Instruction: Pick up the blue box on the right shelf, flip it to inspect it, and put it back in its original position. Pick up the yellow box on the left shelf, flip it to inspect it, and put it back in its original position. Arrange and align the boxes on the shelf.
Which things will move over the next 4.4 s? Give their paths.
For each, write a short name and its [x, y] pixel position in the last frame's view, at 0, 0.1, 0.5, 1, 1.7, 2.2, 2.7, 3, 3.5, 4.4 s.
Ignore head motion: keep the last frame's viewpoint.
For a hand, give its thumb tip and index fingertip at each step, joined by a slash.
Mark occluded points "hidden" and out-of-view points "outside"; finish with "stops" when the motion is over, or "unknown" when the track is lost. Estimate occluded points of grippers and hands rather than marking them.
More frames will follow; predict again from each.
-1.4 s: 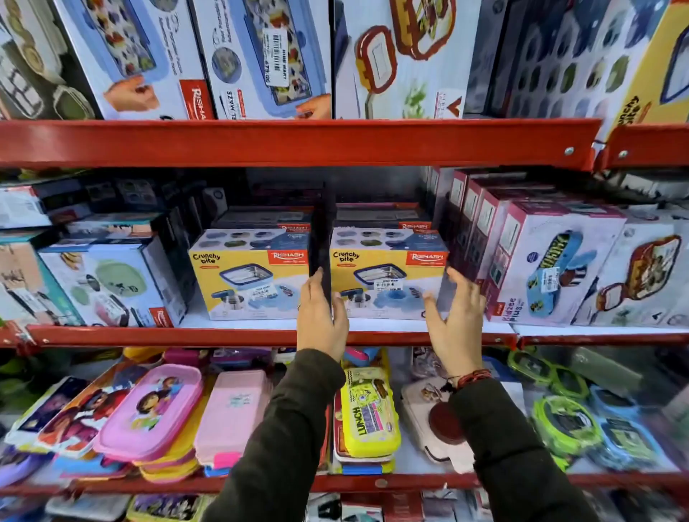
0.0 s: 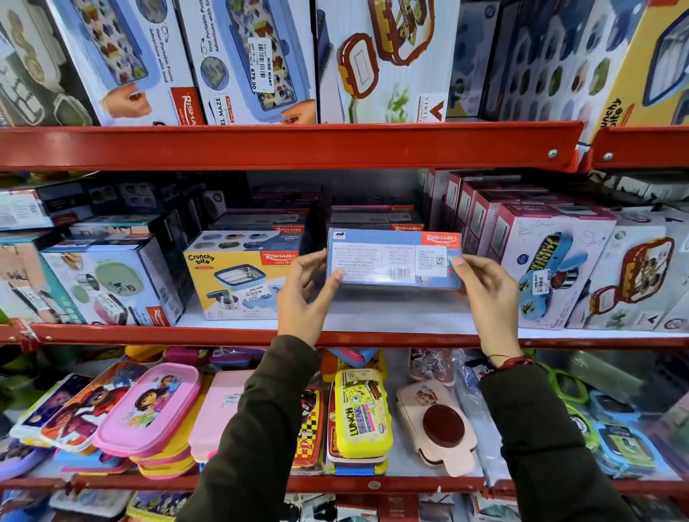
Crunchy Bite lunchbox carton, yellow and dark blue: [394, 258] [393, 262] [384, 270] [379, 273] stops
Crunchy Bite lunchbox carton, yellow and dark blue: [244, 276] [244, 276] [244, 276] [244, 276] [244, 276] [239, 278] [221, 283] [227, 274] [240, 280] [216, 288]
left hand: [339, 275]/[328, 257] [336, 273]/[327, 245] [328, 280]/[317, 247] [329, 278]/[315, 254] [215, 290]/[202, 266] [187, 311]/[181, 279] [171, 302]/[165, 274] [172, 276]/[165, 265] [197, 283]/[186, 257] [136, 274]/[180, 267]
right hand: [458, 262]/[458, 258] [460, 270]/[455, 252] [434, 281]/[444, 256] [427, 277]/[440, 257] [310, 292]/[312, 271] [292, 308]/[298, 292] [292, 280]/[292, 273] [283, 299]/[294, 258] [284, 276]/[298, 256] [293, 285]/[280, 273]

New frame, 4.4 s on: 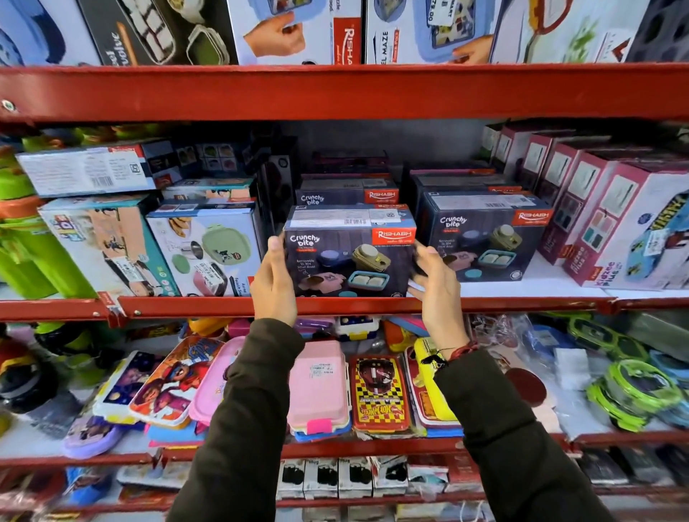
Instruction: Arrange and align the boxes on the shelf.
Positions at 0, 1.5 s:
Crunchy Bite lunchbox carton, yellow and dark blue: [482, 237] [509, 252]
Crunchy Bite lunchbox carton, yellow and dark blue: [350, 252] [379, 254]
left hand: [272, 237]/[290, 232] [472, 251]/[450, 233]
right hand: [426, 248]/[408, 236] [603, 250]/[572, 240]

